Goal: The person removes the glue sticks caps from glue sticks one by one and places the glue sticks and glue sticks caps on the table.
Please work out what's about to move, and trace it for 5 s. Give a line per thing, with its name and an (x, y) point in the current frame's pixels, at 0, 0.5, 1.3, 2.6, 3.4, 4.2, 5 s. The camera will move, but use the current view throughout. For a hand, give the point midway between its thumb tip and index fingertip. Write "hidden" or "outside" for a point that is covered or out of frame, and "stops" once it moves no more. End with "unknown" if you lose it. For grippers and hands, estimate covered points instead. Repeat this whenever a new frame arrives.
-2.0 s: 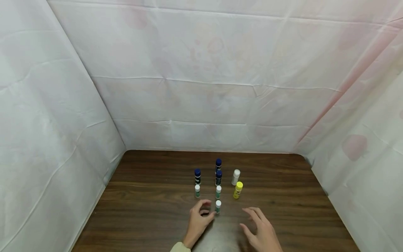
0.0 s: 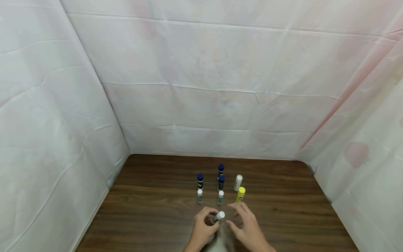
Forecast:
green glue stick: (216, 218) (216, 218) (214, 219) (212, 219) (208, 218) (199, 213) (190, 206)
white glue stick cap: (221, 215) (223, 216) (223, 217) (224, 217) (229, 219) (234, 223) (241, 228)
left hand: (219, 219) (219, 219) (219, 222) (215, 222) (210, 220) (201, 214) (191, 207)
right hand: (226, 216) (221, 217) (219, 220) (220, 221) (225, 223) (230, 226) (237, 231)

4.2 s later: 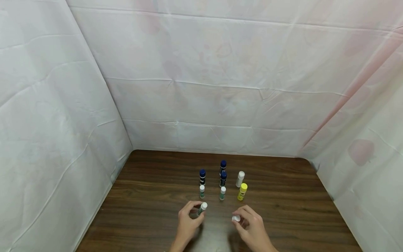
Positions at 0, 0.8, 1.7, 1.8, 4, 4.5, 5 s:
green glue stick: (201, 209) (192, 202) (182, 193) (181, 193) (174, 190) stops
white glue stick cap: (236, 219) (242, 224) (250, 235) (251, 236) hidden hidden (261, 248)
left hand: (203, 210) (193, 203) (181, 195) (181, 195) (174, 192) (173, 189) (179, 188)
right hand: (232, 222) (238, 227) (247, 238) (248, 238) unknown

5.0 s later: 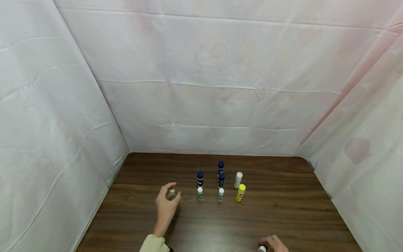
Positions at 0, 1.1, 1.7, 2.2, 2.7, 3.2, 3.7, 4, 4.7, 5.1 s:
white glue stick cap: (200, 190) (200, 190) (200, 190) (200, 190) (200, 190) (200, 190) (200, 191) (201, 192) (204, 196) (206, 197)
left hand: (177, 190) (187, 196) (190, 197) (194, 197) (195, 196) (198, 196) (199, 196) (200, 198) (202, 201) (204, 202)
right hand: (259, 250) (251, 226) (239, 215) (234, 212) (226, 207) (222, 204) (219, 203) (216, 202) (213, 199) (211, 199)

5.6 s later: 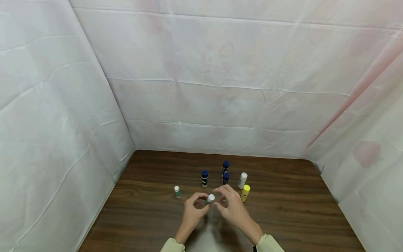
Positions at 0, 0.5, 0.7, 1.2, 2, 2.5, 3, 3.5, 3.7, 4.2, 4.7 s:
green glue stick: (208, 202) (207, 203) (208, 203) (208, 204) (201, 202) (195, 202) (190, 202) (186, 201) (185, 201) (180, 201) (176, 202)
white glue stick cap: (211, 198) (214, 199) (214, 200) (215, 201) (216, 202) (218, 203) (220, 205) (225, 206) (227, 207) (232, 209) (237, 212)
left hand: (209, 202) (210, 204) (210, 204) (210, 206) (202, 204) (196, 204) (191, 203) (187, 203) (185, 203) (180, 203) (175, 204)
right hand: (212, 200) (210, 202) (209, 203) (210, 205) (212, 205) (213, 207) (216, 208) (221, 209) (223, 211) (229, 213) (233, 216)

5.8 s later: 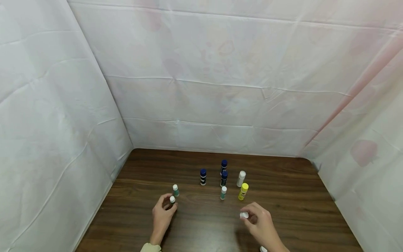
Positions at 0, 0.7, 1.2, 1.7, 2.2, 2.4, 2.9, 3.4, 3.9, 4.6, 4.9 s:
white glue stick cap: (244, 215) (249, 218) (252, 220) (254, 222) (255, 224) (256, 224) (257, 226) (257, 228) (258, 230) stops
left hand: (173, 201) (183, 192) (193, 193) (199, 194) (203, 194) (204, 194) (207, 195) (210, 195) (214, 195) (219, 196) (221, 196)
right hand: (241, 218) (245, 221) (249, 223) (251, 224) (252, 226) (253, 227) (254, 229) (255, 231) (256, 233) stops

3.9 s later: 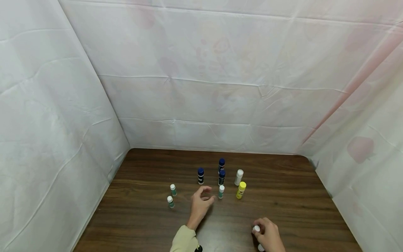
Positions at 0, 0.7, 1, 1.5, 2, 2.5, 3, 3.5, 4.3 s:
left hand: (212, 195) (217, 195) (219, 195) (221, 194) (221, 194) (221, 194) (222, 196) stops
right hand: (254, 231) (254, 234) (254, 234) (255, 232) (255, 228) (254, 224) (253, 221) (252, 218) (250, 214)

